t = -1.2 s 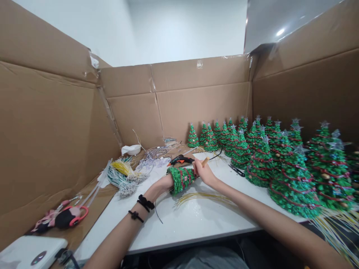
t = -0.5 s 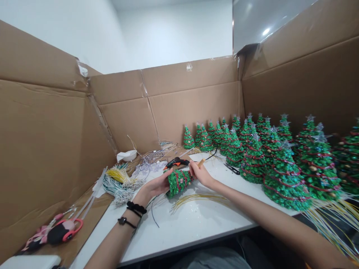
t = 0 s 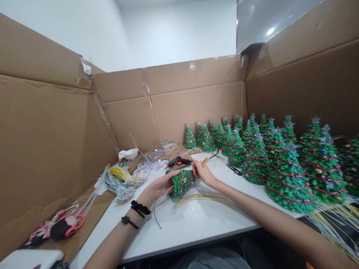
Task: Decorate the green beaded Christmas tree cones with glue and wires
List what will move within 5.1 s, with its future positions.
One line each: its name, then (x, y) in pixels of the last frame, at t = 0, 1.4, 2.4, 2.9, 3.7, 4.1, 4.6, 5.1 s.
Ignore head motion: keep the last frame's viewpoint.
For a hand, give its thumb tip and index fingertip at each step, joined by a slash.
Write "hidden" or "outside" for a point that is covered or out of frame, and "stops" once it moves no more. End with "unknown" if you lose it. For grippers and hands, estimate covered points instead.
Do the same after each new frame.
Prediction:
wooden-handled awl: (205, 161) (205, 165) (204, 164) (209, 172) (186, 209) (192, 188) (195, 178) (206, 164)
thin yellow and white wire pair: hidden hidden hidden hidden (181, 201) (186, 199) (178, 164) (187, 188)
left hand: (181, 172)/(187, 172) (183, 174)/(188, 172) (179, 167)/(184, 169) (175, 163)/(174, 177) (172, 165)/(172, 168) (178, 171)/(179, 174) (168, 161)/(172, 162) (185, 171)/(185, 180)
right hand: (193, 160)/(196, 175) (193, 162)/(196, 177) (192, 159)/(195, 175) (195, 163)/(192, 170) (176, 198)/(179, 198) (184, 176)/(181, 179) (186, 171)/(186, 178) (190, 163)/(185, 169)

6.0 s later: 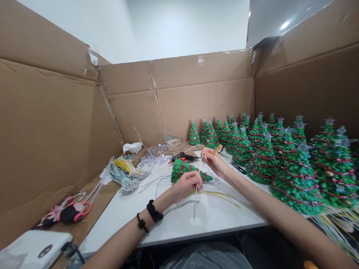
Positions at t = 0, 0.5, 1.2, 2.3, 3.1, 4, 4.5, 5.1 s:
wooden-handled awl: (217, 150) (214, 150) (216, 149) (208, 162) (195, 176) (195, 178) (197, 175) (193, 176)
thin yellow and white wire pair: (197, 187) (197, 184) (196, 183) (189, 150) (185, 164) (176, 182) (171, 193) (164, 196)
left hand: (200, 175)/(197, 184) (201, 175)/(197, 183) (202, 175)/(197, 184) (186, 165)/(187, 168) (185, 164)/(186, 169) (174, 163)/(167, 173) (181, 161)/(182, 175) (181, 165)/(184, 178)
right hand: (202, 151)/(204, 156) (201, 151)/(201, 152) (203, 150)/(197, 147) (205, 154)/(198, 145) (191, 165)/(190, 168) stops

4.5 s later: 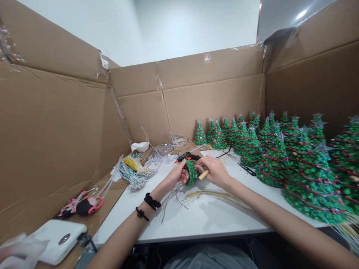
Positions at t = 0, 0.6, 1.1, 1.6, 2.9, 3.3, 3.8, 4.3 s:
thin yellow and white wire pair: (177, 191) (171, 194) (167, 197) (167, 198) stops
left hand: (187, 160)/(188, 174) (187, 164)/(190, 177) (192, 173)/(194, 171) (193, 171)/(194, 170) stops

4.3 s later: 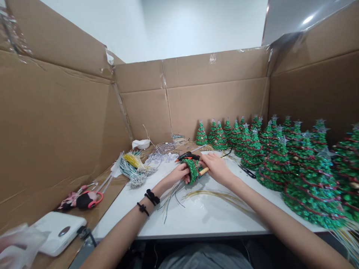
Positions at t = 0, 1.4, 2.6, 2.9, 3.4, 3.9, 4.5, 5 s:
wooden-handled awl: (203, 171) (205, 164) (204, 165) (202, 166) (199, 168) (203, 166) (201, 167) (201, 168)
left hand: (195, 170)/(195, 169) (190, 172)/(190, 179) (190, 171)/(190, 176) (189, 172)/(190, 176) (190, 173)/(191, 177) (193, 173)/(194, 174) (191, 173)/(191, 175) (193, 175)/(196, 171)

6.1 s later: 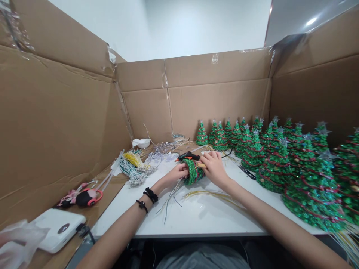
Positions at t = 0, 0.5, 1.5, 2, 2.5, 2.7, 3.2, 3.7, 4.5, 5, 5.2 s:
wooden-handled awl: (201, 165) (200, 170) (205, 164) (199, 172) (204, 167) (204, 169) (205, 175) (204, 174) (205, 157) (190, 155) (197, 147)
black and orange hot glue gun: (188, 155) (188, 155) (188, 155) (188, 155) (188, 155) (188, 155) (188, 155) (188, 155) (188, 155) (186, 155) (191, 145)
thin yellow and white wire pair: (168, 197) (173, 200) (171, 199) (166, 195) (174, 199) (183, 202) stops
right hand: (199, 163)/(200, 165) (196, 164)/(198, 166) (200, 162)/(204, 167) (198, 169)/(200, 172) (201, 165)/(202, 170) (200, 165)/(201, 169) (200, 170)/(202, 174) (200, 169)/(202, 174) (202, 157)/(201, 159) (189, 159)/(192, 158) (196, 151)/(198, 151)

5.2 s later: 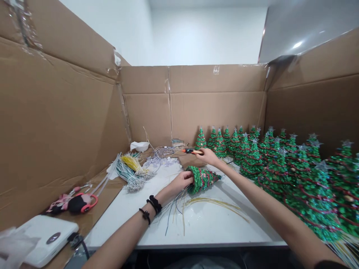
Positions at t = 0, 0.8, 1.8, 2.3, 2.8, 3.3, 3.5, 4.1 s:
wooden-handled awl: (198, 152) (218, 164) (217, 164) (218, 164) (218, 164) (219, 165) (222, 162) (192, 158)
black and orange hot glue gun: (192, 151) (205, 160) (205, 161) (205, 160) (206, 161) (206, 162) (209, 159) (186, 160)
right hand: (197, 156)/(198, 157) (215, 166)/(209, 158) (215, 166)/(209, 159) (215, 165)/(209, 158) (215, 165)/(209, 158) (217, 166)/(210, 159) (218, 164)/(213, 157) (189, 162)/(193, 162)

